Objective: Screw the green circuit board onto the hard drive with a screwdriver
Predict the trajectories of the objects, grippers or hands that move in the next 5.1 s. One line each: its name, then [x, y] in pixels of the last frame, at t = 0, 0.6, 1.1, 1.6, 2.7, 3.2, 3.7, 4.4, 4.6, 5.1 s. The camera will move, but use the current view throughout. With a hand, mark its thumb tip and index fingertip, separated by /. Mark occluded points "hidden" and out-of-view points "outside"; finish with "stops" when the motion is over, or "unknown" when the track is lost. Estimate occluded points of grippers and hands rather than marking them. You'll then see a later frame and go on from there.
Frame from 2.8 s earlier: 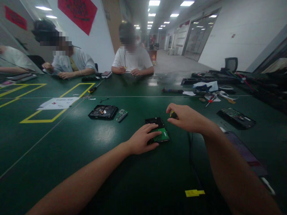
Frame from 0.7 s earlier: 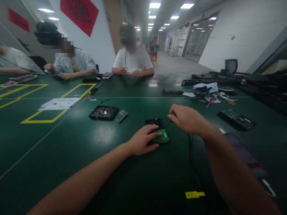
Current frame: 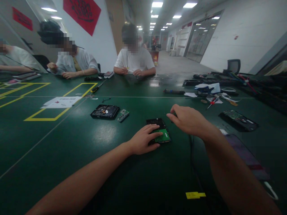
right hand: [170, 114]/[172, 114] [170, 118]/[167, 116] [169, 118]/[167, 114] [167, 109]/[166, 110] [170, 107]/[170, 109] [171, 104]/[167, 107] [169, 116]/[172, 105] [168, 119]/[174, 107] [169, 119]/[173, 107] [169, 118]/[177, 106]

